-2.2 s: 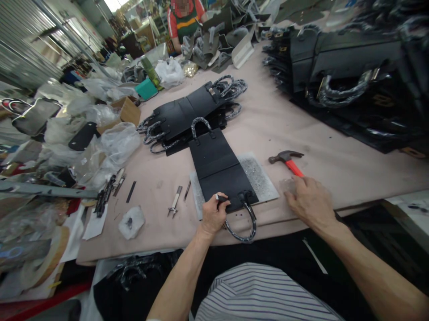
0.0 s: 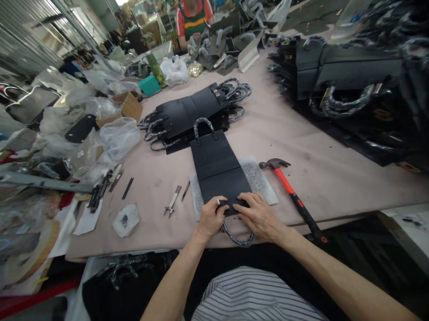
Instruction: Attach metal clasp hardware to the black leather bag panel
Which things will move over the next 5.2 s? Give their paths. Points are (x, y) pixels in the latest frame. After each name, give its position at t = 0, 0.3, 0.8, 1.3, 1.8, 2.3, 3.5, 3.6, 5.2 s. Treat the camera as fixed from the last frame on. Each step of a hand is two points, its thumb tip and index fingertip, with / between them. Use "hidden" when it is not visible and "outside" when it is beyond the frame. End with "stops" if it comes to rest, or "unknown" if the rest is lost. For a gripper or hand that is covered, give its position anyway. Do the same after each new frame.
black flat punch tool: (221, 202) (217, 202) (221, 205) (221, 204) (219, 199) (220, 199) (230, 200) (229, 200) hidden
right hand: (242, 214)/(233, 207) (243, 213)/(234, 208) (244, 212)/(232, 206) (244, 211)/(231, 206) (245, 214)/(232, 207) (245, 214)/(232, 208) (283, 194)/(288, 195) (284, 191)/(290, 195) (307, 174)/(300, 164)

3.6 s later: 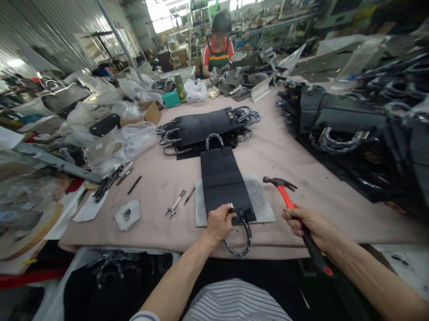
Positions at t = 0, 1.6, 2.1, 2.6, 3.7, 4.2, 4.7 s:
black flat punch tool: (231, 209) hidden hidden hidden (169, 197) stops
thin metal hole punch: (190, 195) (190, 195) (190, 195) (190, 195) (192, 190) (191, 186) (225, 200)
right hand: (283, 207)/(288, 212) (304, 193)/(299, 184) unknown

